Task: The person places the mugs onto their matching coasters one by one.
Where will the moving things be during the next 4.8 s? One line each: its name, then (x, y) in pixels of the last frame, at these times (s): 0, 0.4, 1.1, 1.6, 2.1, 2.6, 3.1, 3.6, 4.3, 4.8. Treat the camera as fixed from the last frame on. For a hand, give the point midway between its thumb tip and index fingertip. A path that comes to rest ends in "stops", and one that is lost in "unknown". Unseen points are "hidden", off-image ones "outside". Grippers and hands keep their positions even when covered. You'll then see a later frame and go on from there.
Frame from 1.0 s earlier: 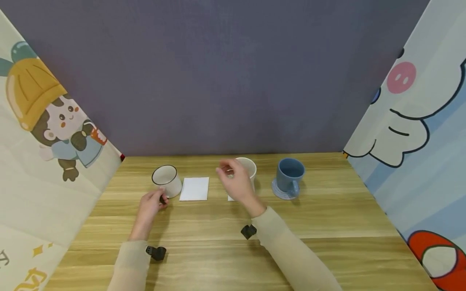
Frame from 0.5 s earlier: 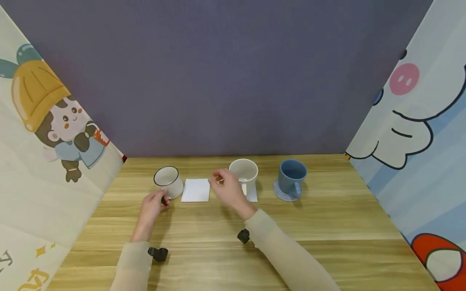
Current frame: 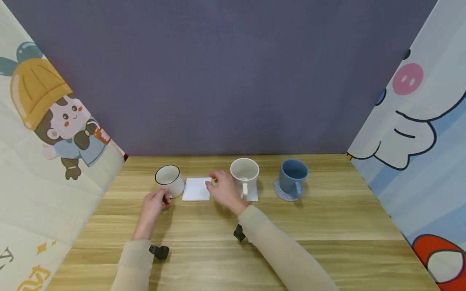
white mug with black rim: (170, 180) (170, 180) (171, 180) (170, 180) (170, 180) (170, 179) (173, 176) (178, 174) (187, 176) (191, 178)
left hand: (168, 194) (168, 193) (168, 193) (168, 192) (168, 193) (167, 192) (170, 188) (176, 188) (185, 190) (190, 192)
right hand: (208, 180) (208, 184) (209, 189) stops

